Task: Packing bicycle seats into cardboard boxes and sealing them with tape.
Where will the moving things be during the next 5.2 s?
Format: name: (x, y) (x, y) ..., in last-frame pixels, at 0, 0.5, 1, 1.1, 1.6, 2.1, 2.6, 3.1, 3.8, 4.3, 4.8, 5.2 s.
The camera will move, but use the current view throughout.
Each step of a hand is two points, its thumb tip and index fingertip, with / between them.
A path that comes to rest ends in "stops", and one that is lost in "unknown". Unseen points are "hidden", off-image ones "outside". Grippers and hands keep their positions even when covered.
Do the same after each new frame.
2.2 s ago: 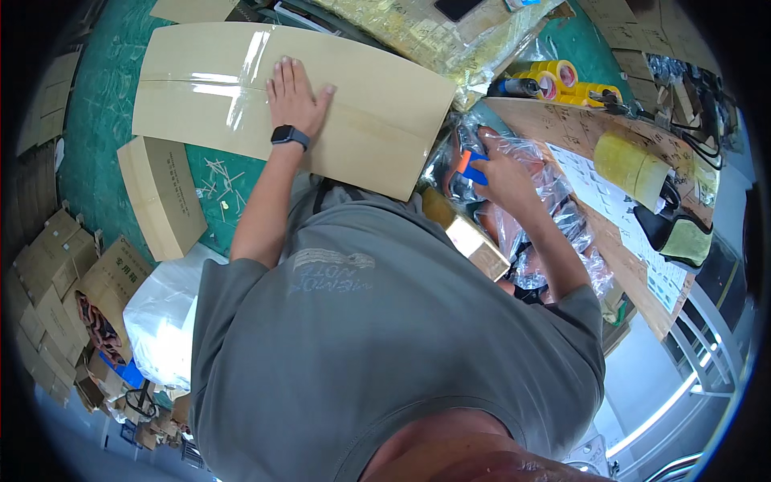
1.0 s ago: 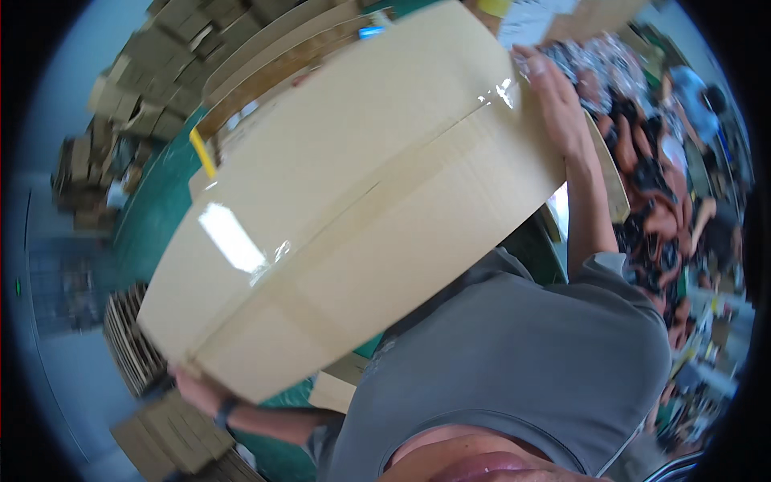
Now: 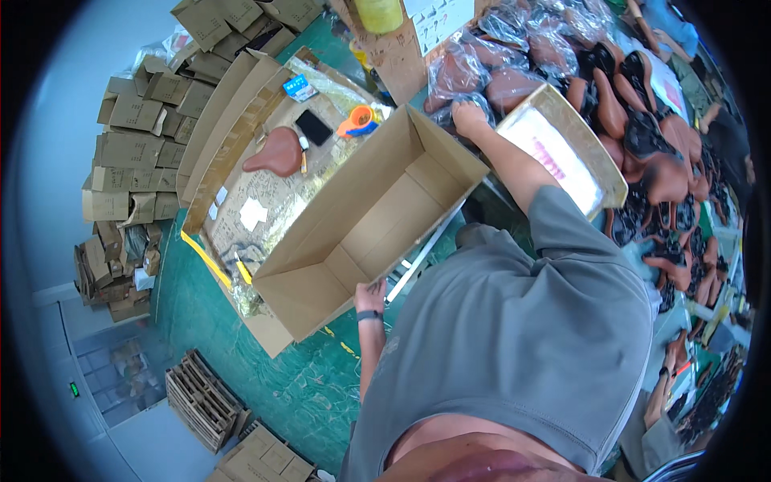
bagged brown bicycle seat: (464, 114) (450, 100) (418, 168) (384, 206) (350, 261) (362, 275) (343, 268) stops
bagged brown bicycle seat: (458, 72) (458, 72) (456, 82) (453, 90) (393, 201) (374, 255) (366, 243) stops
bagged brown bicycle seat: (516, 90) (516, 90) (516, 90) (516, 90) (512, 93) (509, 95) (506, 97) (474, 75) (365, 217) (408, 203) (419, 213) (386, 238)
bagged brown bicycle seat: hidden hidden hidden hidden hidden hidden (480, 55) (480, 55) (468, 92) (453, 91) (445, 199) (410, 216)
brown bicycle seat: hidden hidden hidden hidden hidden hidden hidden hidden (479, 58) (479, 58) (479, 58) (474, 78)
left hand: (360, 278)/(370, 275) (432, 145)/(421, 108) (430, 209)/(402, 187) (415, 234)/(383, 226) (363, 277)/(363, 280) (374, 286)/(366, 279) (406, 180)/(391, 166) (490, 82)/(501, 89) (418, 207)/(399, 206) (407, 231)/(402, 233) (416, 223)/(405, 218) (370, 262)/(352, 257)
right hand: (458, 116)/(459, 106) (464, 89)/(464, 82) (436, 104)/(432, 98) (448, 108)/(437, 101) (371, 195)/(374, 173) (369, 243)/(373, 240) (531, 103)/(533, 93) (514, 92)/(508, 71) (486, 91)/(466, 65) (464, 116)/(458, 113) (425, 183)/(425, 184) (446, 72)/(449, 66)

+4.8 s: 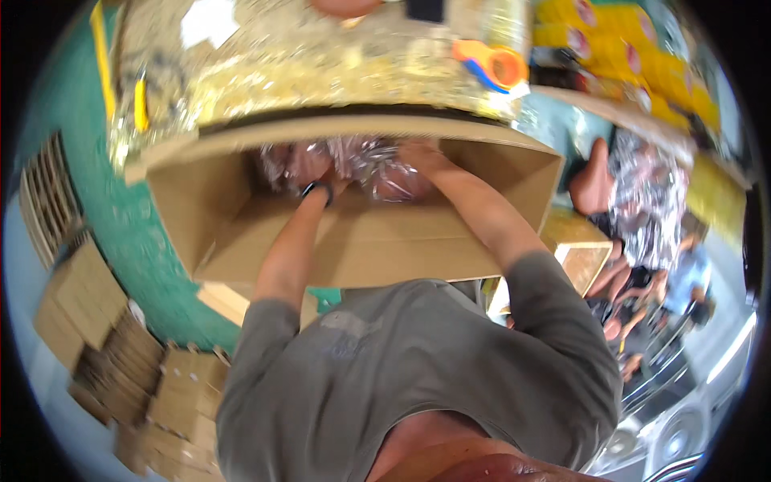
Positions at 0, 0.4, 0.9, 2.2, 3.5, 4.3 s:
bagged brown bicycle seat: (355, 159) (298, 161) (298, 161) (298, 161) (298, 161) hidden
bagged brown bicycle seat: (400, 176) (347, 160) (347, 160) (347, 160) (347, 160) hidden
brown bicycle seat: (590, 181) (570, 150) (553, 150) (630, 278) (393, 148) hidden
clear plastic bag: hidden hidden (641, 178) (690, 370) (395, 162) hidden
left hand: (352, 177)/(340, 159) (320, 259)/(294, 237) (539, 224)/(547, 199) (591, 256)/(615, 219) (370, 320)/(350, 294) (405, 345)/(426, 342)
right hand: (405, 157)/(402, 155) (569, 142)/(574, 139) (564, 145)/(595, 148) (640, 291)/(647, 283) (396, 172)/(396, 174) (380, 380)/(382, 382)

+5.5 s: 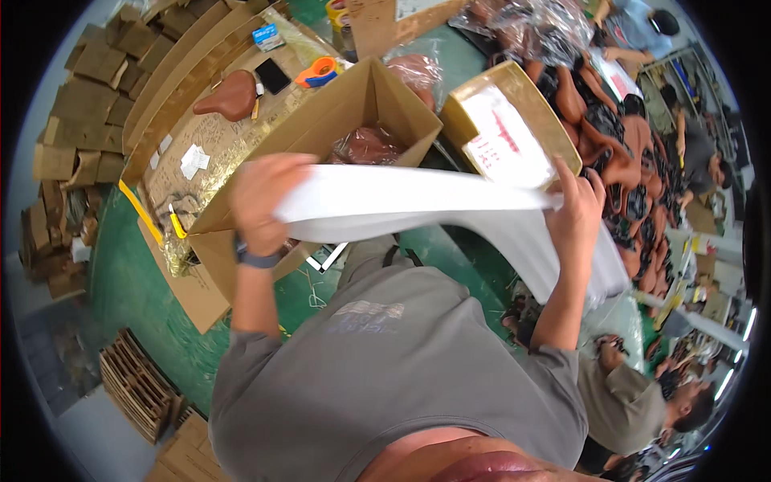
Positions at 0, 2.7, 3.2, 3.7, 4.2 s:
white foam sheet: (434, 202) (348, 152) stops
bagged brown bicycle seat: (413, 75) (285, 236) (287, 196) stops
bagged brown bicycle seat: hidden hidden (462, 19) (431, 79) (423, 83)
bagged brown bicycle seat: hidden hidden (511, 9) (495, 51) (523, 36)
left hand: (295, 188)/(308, 168) (275, 229)/(275, 227) (354, 133)/(332, 113) (445, 80)/(445, 54) (453, 88)/(450, 80)
right hand: (555, 204)/(556, 162) (312, 221)/(312, 213) (511, 24)/(534, 15) (528, 82)/(531, 69) (541, 51)/(548, 33)

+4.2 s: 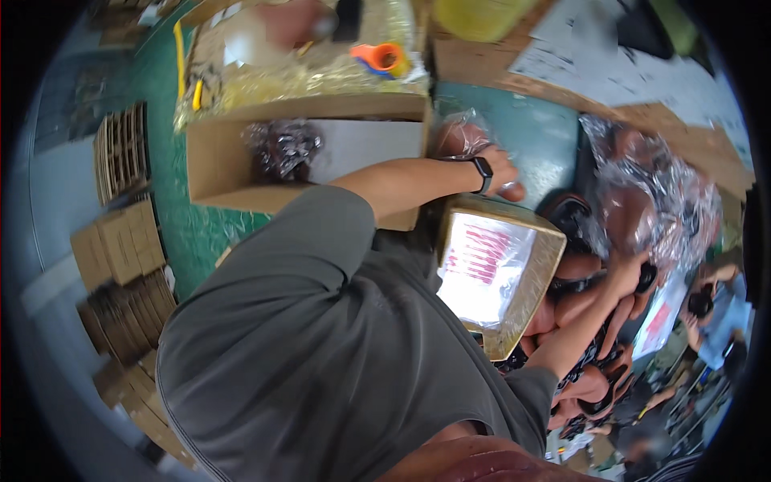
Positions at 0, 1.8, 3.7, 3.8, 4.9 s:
bagged brown bicycle seat: (472, 151) (357, 170) hidden hidden (323, 154)
bagged brown bicycle seat: (626, 214) (387, 163) hidden hidden (371, 157)
bagged brown bicycle seat: hidden hidden (319, 177) (323, 175) (399, 145)
bagged brown bicycle seat: hidden hidden (485, 112) (474, 112) (524, 249)
left hand: (493, 185)/(502, 174) (354, 167)/(349, 152) (272, 206)/(303, 201) (270, 204)/(302, 196) (399, 160)/(410, 152)
right hand: (620, 248)/(649, 243) (393, 190)/(400, 188) (493, 140)/(498, 130) (492, 141)/(500, 132) (509, 275)/(553, 285)

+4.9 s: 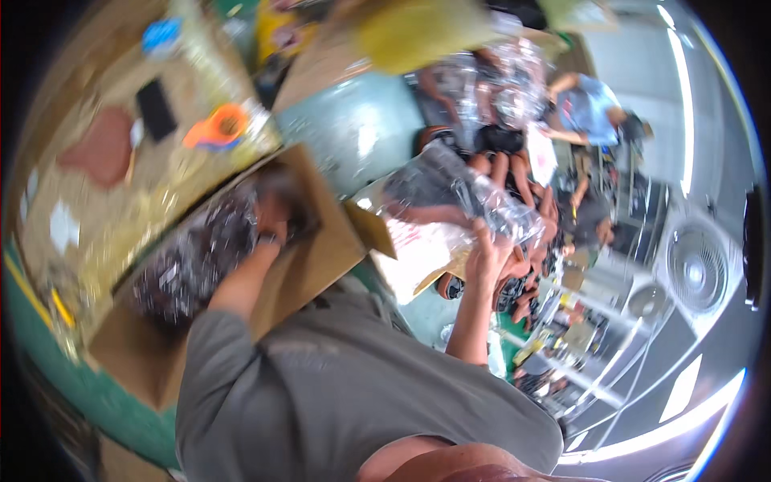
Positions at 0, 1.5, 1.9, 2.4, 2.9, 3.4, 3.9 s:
bagged brown bicycle seat: (277, 199) (229, 238) stops
bagged brown bicycle seat: (452, 199) hidden (273, 224) stops
bagged brown bicycle seat: hidden (154, 307) (155, 283) (146, 291) (150, 296) (155, 301) (155, 301)
bagged brown bicycle seat: hidden (271, 249) (200, 289) (190, 279) stops
bagged brown bicycle seat: hidden hidden hidden (488, 105) (488, 105) (481, 97) (418, 200)
left hand: (280, 211)/(283, 197) (180, 337)/(176, 335) (181, 292)/(160, 286) (169, 296)/(135, 310) (273, 218)/(244, 190) (436, 170)/(452, 141) (441, 250)/(444, 208)
right hand: (479, 223)/(502, 205) (315, 260)/(303, 243) (178, 270)/(179, 265) (330, 306)/(308, 281) (553, 170)/(553, 168) (510, 105)/(524, 94) (500, 140)/(464, 107)

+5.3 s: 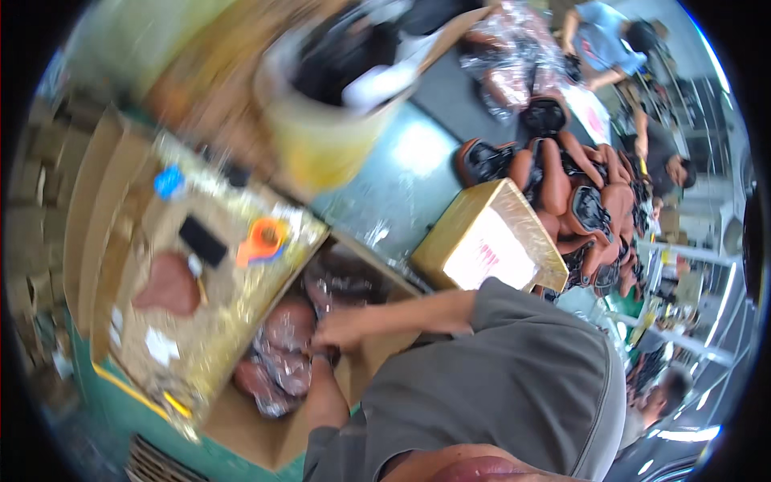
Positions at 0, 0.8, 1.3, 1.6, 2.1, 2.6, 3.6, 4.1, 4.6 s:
bagged brown bicycle seat: (289, 329) hidden hidden hidden (295, 312) (295, 312) (295, 312) hidden hidden
bagged brown bicycle seat: (506, 84) (497, 94) (471, 170) (414, 225) (289, 371) (284, 421) (462, 278) stops
bagged brown bicycle seat: (561, 85) (561, 85) (543, 84) (585, 107) (415, 265) (351, 238) (386, 342) hidden hidden
left hand: (328, 332)/(312, 326) (501, 134)/(477, 78) (504, 227)/(484, 207) (460, 304)/(435, 265) (344, 392)/(329, 382) (327, 436)/(312, 428) (374, 421)/(366, 399) (442, 441)/(456, 430) (420, 445)/(431, 435)
right hand: (333, 344)/(311, 336) (555, 88)/(545, 60) (556, 97)/(561, 90) (588, 122)/(592, 116) (468, 293)/(448, 266) (364, 266)/(370, 245) (417, 350)/(420, 339) (479, 461)/(483, 462) (488, 452)/(490, 451)

